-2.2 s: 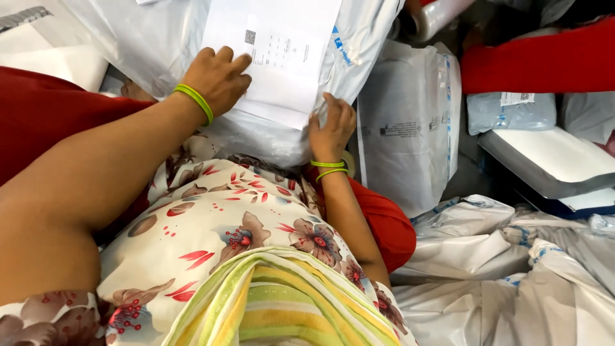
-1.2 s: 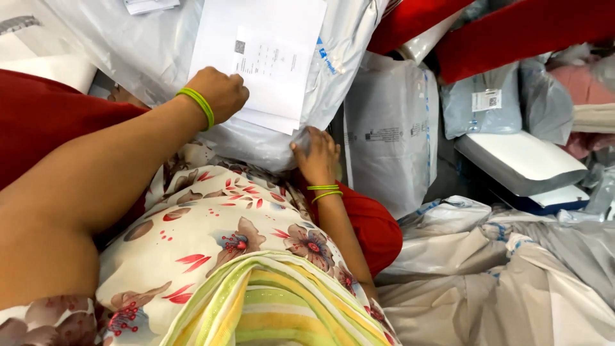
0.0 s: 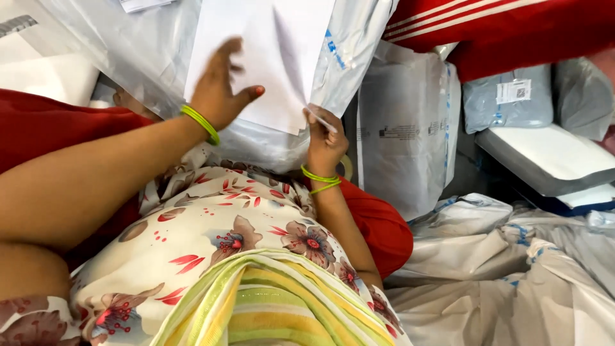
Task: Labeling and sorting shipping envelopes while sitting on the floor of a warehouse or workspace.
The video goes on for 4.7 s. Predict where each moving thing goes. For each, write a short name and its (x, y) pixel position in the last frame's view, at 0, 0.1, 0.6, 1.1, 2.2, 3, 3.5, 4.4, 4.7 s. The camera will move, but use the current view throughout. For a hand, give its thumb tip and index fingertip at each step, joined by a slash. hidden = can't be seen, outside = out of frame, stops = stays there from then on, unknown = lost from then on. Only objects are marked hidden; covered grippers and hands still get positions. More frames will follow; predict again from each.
white shipping label sheet: (283, 67) (272, 91) (272, 84) (270, 82) (268, 80) (271, 111) (299, 82) hidden hidden
white shipping label sheet: hidden hidden (248, 37) (248, 37) (248, 37) (248, 37) (248, 37) (248, 37) (268, 52)
left hand: (260, 87)/(245, 48) (250, 91)/(243, 41) (240, 95)/(240, 84) (238, 77)/(232, 44) (237, 93)/(244, 67) (269, 123)/(262, 117) (230, 104)/(228, 86) (229, 109)/(235, 88) (241, 94)/(239, 93)
right hand: (313, 116)/(316, 110) (313, 119)/(313, 111) (305, 117)/(310, 110) (299, 110)/(324, 88) (280, 142)/(290, 119) (305, 139)/(298, 127) (329, 101)/(335, 94) (321, 73)/(320, 66) (340, 126)/(347, 112)

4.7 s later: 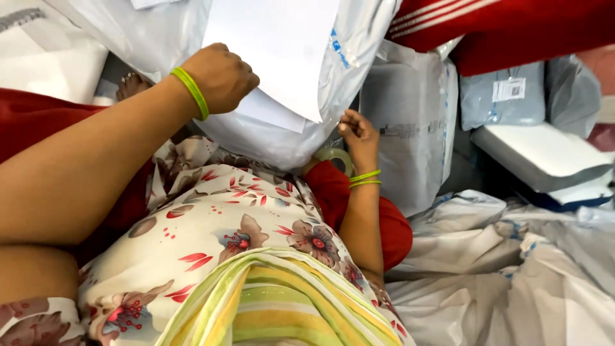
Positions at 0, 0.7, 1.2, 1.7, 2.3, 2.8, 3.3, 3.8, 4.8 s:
white shipping label sheet: (272, 48) (286, 60) (284, 88) (280, 64) (282, 68) (289, 71) (283, 75) (311, 66) (290, 58)
left hand: (242, 90)/(240, 89) (245, 98)/(239, 94) (251, 85)/(256, 76) (254, 132)/(276, 99) (255, 134)/(270, 96) (243, 119)/(242, 74) (230, 88)/(229, 84) (253, 80)/(252, 77) (250, 87)/(245, 81)
right hand: (341, 124)/(347, 110) (312, 127)/(319, 103) (310, 129)/(312, 123) (316, 96)/(336, 86) (316, 95)/(338, 86) (311, 99)/(331, 76) (264, 146)/(280, 108) (304, 144)/(332, 117) (306, 110)/(324, 96)

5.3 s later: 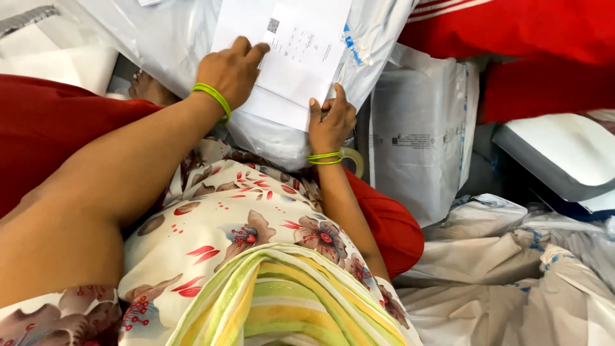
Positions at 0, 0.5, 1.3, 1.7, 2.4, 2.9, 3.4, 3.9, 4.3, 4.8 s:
white shipping label sheet: (300, 50) (299, 56) (331, 69) (342, 87) (286, 101) (289, 83) (284, 82) (289, 82) (292, 83) (297, 81)
left hand: (257, 71)/(261, 46) (251, 78)/(251, 76) (285, 76)/(290, 71) (292, 112)/(299, 102) (247, 99)/(258, 93) (253, 82)/(250, 80) (258, 78)/(245, 80) (255, 80)/(271, 64) (261, 92)/(269, 65) (262, 80)/(258, 74)
right hand: (310, 99)/(337, 85) (251, 127)/(258, 100) (319, 136)/(315, 131) (327, 131)/(334, 122) (316, 121)/(309, 110) (319, 116)/(322, 115) (318, 93)/(325, 109) (307, 98)/(313, 87) (275, 138)/(292, 106) (306, 128)/(328, 105)

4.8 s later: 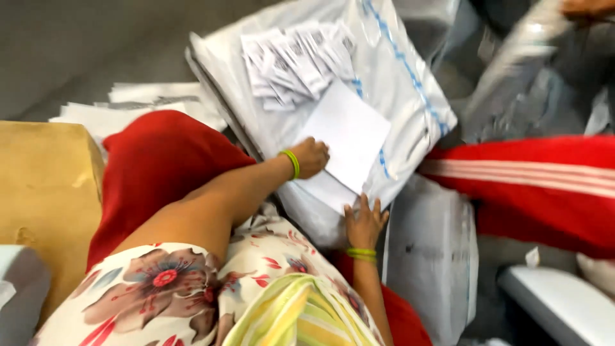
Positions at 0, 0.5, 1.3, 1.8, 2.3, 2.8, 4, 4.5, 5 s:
white shipping label sheet: (344, 171) (345, 189) (334, 112) hidden hidden hidden hidden hidden hidden
white shipping label sheet: (346, 130) (346, 130) (346, 130) (346, 130) (345, 152) (345, 150) (347, 173) stops
left hand: (318, 165)/(316, 160) (334, 202)/(338, 192) (333, 138)/(327, 137) (325, 177)/(319, 168) (303, 188)/(310, 172) (303, 186)/(309, 171) (316, 164)/(319, 149) (315, 174)/(318, 136) (310, 166)/(311, 135)
right hand: (343, 207)/(364, 194) (352, 210)/(351, 198) (360, 205)/(364, 198) (358, 217)/(367, 201) (355, 213)/(357, 200) (355, 209)/(356, 198) (358, 211)/(361, 205) (365, 205)/(374, 202) (365, 201)/(380, 196)

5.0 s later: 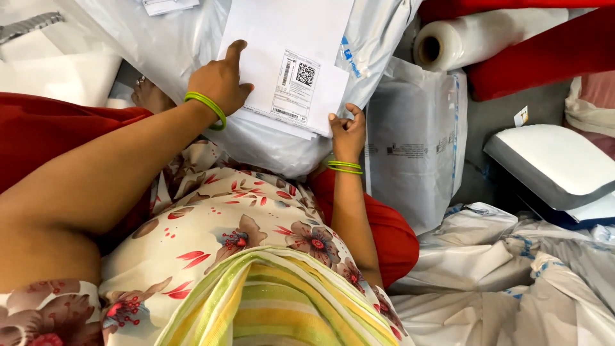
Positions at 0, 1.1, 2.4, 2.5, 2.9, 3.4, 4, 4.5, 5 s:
white shipping label sheet: (293, 86) (296, 87) (294, 69) (295, 68) (298, 66) (302, 60) (305, 64) (303, 65) (317, 45)
left hand: (250, 88)/(238, 43) (250, 96)/(255, 78) (257, 100)/(251, 70) (265, 112)/(262, 83) (253, 96)/(257, 82) (260, 77)/(255, 22) (260, 88)/(267, 74) (262, 85)/(266, 76) (281, 80)/(281, 76)
right hand: (330, 116)/(347, 106) (282, 156)/(292, 129) (286, 127)/(284, 105) (286, 130)/(284, 107) (311, 120)/(314, 105) (312, 106)/(339, 91) (258, 130)/(269, 103) (308, 143)/(323, 131) (315, 113)/(306, 105)

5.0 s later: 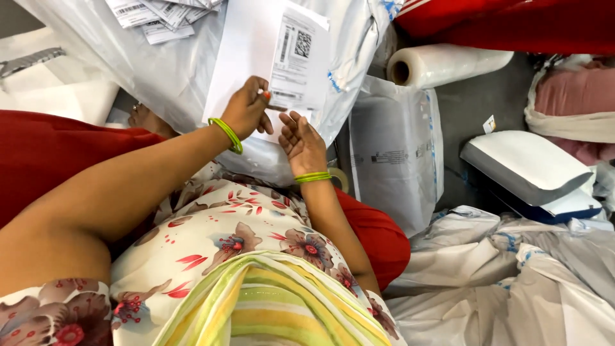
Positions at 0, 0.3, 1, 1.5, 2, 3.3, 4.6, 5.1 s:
white shipping label sheet: (298, 60) (307, 75) (280, 98) (278, 101) (277, 100) (279, 93) (307, 101) (231, 11)
left hand: (268, 93)/(267, 90) (269, 106)/(267, 101) (242, 103)/(243, 97) (252, 97)/(246, 68) (245, 102)/(251, 91) (245, 103)/(243, 98) (289, 147)/(290, 131) (235, 33)/(230, 42)
right hand: (302, 121)/(293, 115) (309, 120)/(310, 120) (304, 128)/(304, 125) (298, 123)/(307, 129) (296, 128)/(303, 113) (285, 139)/(296, 123) (323, 133)/(324, 130) (319, 134)/(320, 131)

